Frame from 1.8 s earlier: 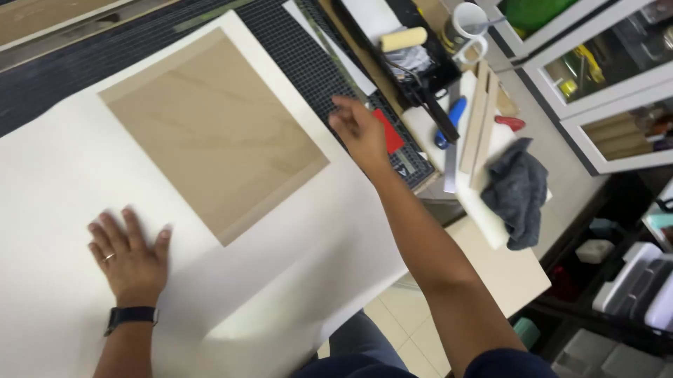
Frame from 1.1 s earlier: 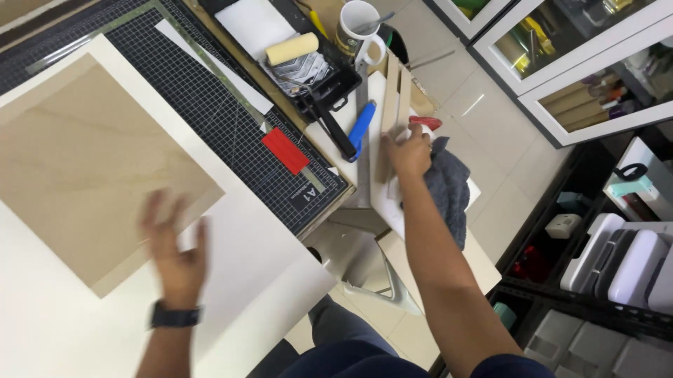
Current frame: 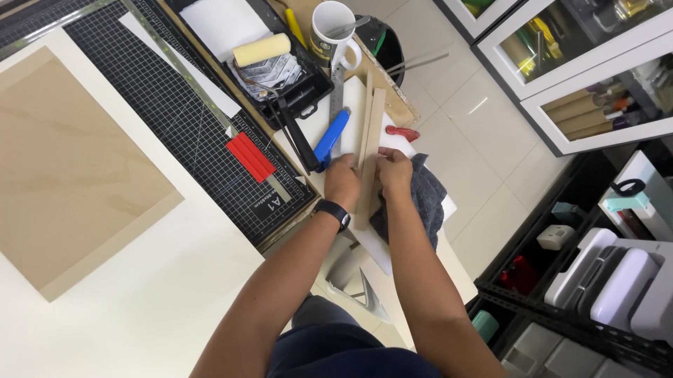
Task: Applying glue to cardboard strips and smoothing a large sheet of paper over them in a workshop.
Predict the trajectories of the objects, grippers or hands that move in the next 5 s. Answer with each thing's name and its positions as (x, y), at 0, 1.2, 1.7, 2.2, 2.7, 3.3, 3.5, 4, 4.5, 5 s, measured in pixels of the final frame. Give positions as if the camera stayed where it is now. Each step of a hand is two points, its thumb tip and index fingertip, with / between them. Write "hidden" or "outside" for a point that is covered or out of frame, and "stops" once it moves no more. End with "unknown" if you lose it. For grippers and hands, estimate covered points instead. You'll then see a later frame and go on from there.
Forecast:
narrow cardboard strip: (365, 136) (43, 194) (37, 183) (42, 178) stops
narrow cardboard strip: (370, 158) (116, 158) (64, 163) (57, 162) (63, 166) stops
paint roller with black handle: (281, 102) (281, 102) (281, 102) (281, 102) (281, 102) (288, 96) (301, 98) (302, 94) (251, 68) (67, 202)
left hand: (352, 169)/(353, 157) (64, 230)/(62, 219) (55, 213)/(53, 204) (58, 210)/(57, 201) (46, 208)/(32, 198) (302, 136)/(304, 130) (296, 134)/(300, 128) (294, 135)/(300, 127) (203, 154)/(224, 139) (109, 222)/(60, 207)
right hand: (378, 157)/(379, 151) (124, 159)/(121, 147) (63, 158)/(56, 151) (59, 151)/(54, 147) (181, 118)/(188, 105) (296, 126)/(292, 101) (316, 115)/(304, 95) (318, 103)/(306, 88) (268, 101)/(260, 69) (91, 231)/(77, 212)

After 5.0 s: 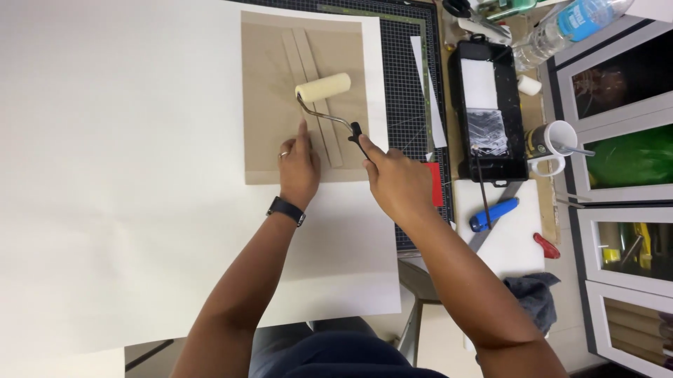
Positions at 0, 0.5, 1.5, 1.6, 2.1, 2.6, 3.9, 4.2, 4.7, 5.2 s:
paint roller with black handle: (353, 131) (317, 80) (317, 76) (327, 105) (359, 204) (362, 205) (504, 183) (504, 171) (494, 165) (494, 166)
left hand: (312, 153)/(302, 122) (303, 165)/(305, 135) (289, 158)/(294, 130) (282, 151)/(287, 127) (272, 139)/(278, 113) (271, 142)/(279, 116) (283, 138)/(286, 122) (303, 139)/(298, 122) (312, 131)/(296, 117) (313, 128)/(294, 114)
right hand: (369, 163)/(362, 143) (320, 104)/(318, 88) (319, 99)/(316, 83) (327, 131)/(323, 112) (362, 234)/(361, 213) (367, 236)/(364, 215) (502, 218)/(514, 193) (503, 197)/(511, 179) (485, 175)/(499, 158) (389, 172)/(388, 159)

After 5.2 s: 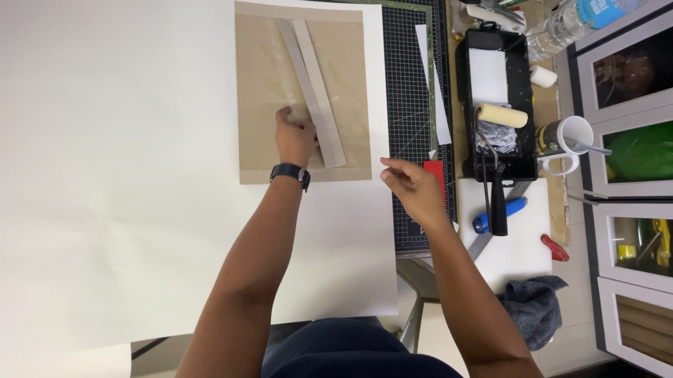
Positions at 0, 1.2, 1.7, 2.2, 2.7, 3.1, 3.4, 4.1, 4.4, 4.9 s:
narrow cardboard strip: (306, 92) (361, 105) (385, 75) (375, 90) (373, 87) (374, 89) (374, 90) (373, 91) (374, 85) (374, 85)
left hand: (308, 126)/(289, 111) (352, 151)/(337, 122) (353, 51)/(361, 38) (350, 38)/(362, 31) (352, 42)/(362, 37) (355, 43)/(364, 36) (352, 42)/(361, 35) (353, 41)/(360, 37) (370, 76)/(360, 37) (370, 83)/(360, 37)
right hand: (383, 174)/(383, 161) (364, 109)/(363, 95) (376, 80)/(384, 59) (369, 94)/(375, 73) (369, 92)/(373, 73) (370, 94)/(373, 74) (368, 95)/(372, 75) (367, 97)/(371, 75) (366, 100)/(371, 75) (374, 124)/(386, 83)

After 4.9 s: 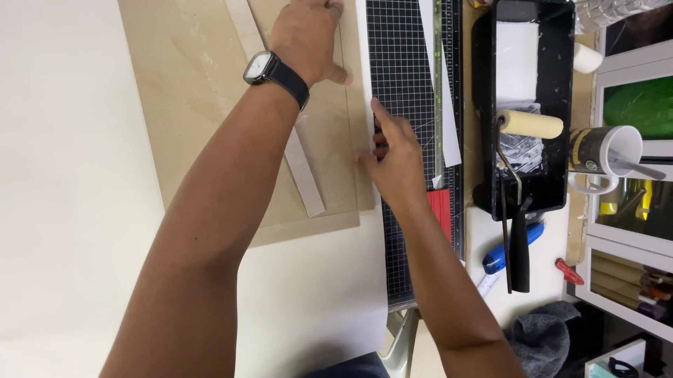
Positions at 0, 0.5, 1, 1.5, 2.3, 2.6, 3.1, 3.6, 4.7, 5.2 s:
left hand: (352, 85)/(332, 11) (348, 83)/(332, 26) (348, 83)/(334, 24) (349, 82)/(332, 20) (350, 83)/(335, 7) (350, 84)/(334, 8) (348, 102)/(350, 67) (354, 162)/(350, 75) (358, 164)/(352, 76) (358, 147)/(350, 76)
right hand: (360, 157)/(376, 101) (360, 184)/(380, 125) (360, 182)/(378, 127) (357, 184)/(368, 140) (360, 183)/(369, 139) (359, 182)/(368, 139) (357, 182)/(369, 137) (359, 208)/(386, 154) (368, 208)/(377, 181) (364, 65)/(361, 47)

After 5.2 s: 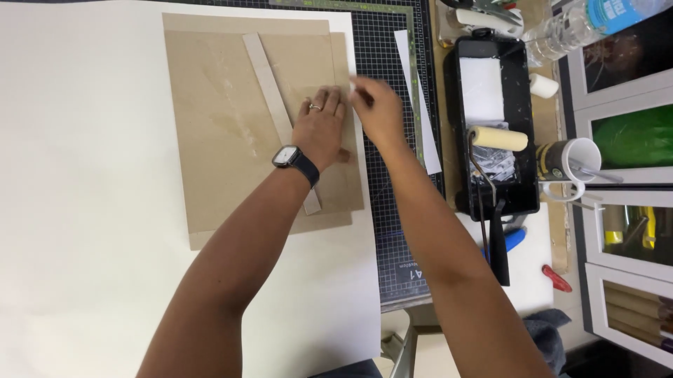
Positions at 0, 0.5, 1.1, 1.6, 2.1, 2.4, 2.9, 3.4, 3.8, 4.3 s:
left hand: (349, 162)/(341, 103) (352, 157)/(343, 101) (351, 162)/(342, 102) (345, 165)/(344, 113) (346, 185)/(358, 162) (358, 185)/(364, 181) (349, 191)/(365, 196) (354, 201)/(361, 200) (358, 220)/(361, 199) (359, 228)/(357, 198)
right hand: (352, 92)/(349, 79) (337, 61)/(331, 43) (337, 60)/(335, 39) (334, 59)/(335, 44) (331, 61)/(331, 39) (331, 61)/(329, 39) (331, 61)/(329, 38) (330, 62)/(327, 38) (337, 79)/(332, 50) (337, 144)/(333, 118)

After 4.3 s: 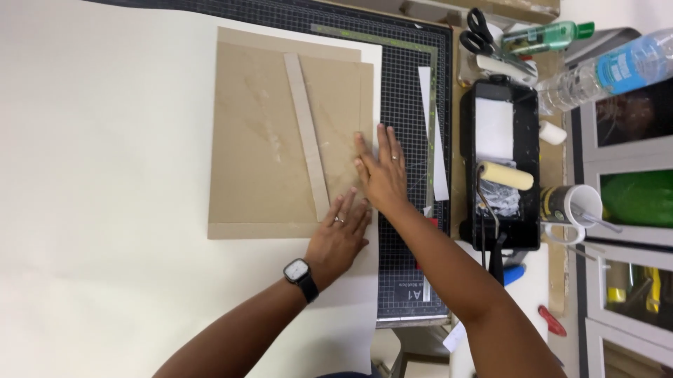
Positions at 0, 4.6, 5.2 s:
large white paper sheet: (173, 200) (225, 117) (248, 114)
large brown cardboard panel: (286, 139) (149, 200) (150, 203)
left hand: (367, 242)/(369, 214) (66, 124)/(71, 82) (139, 241)/(160, 222)
right hand: (356, 161)/(356, 138) (269, 285)/(270, 278) (293, 255)/(293, 246)

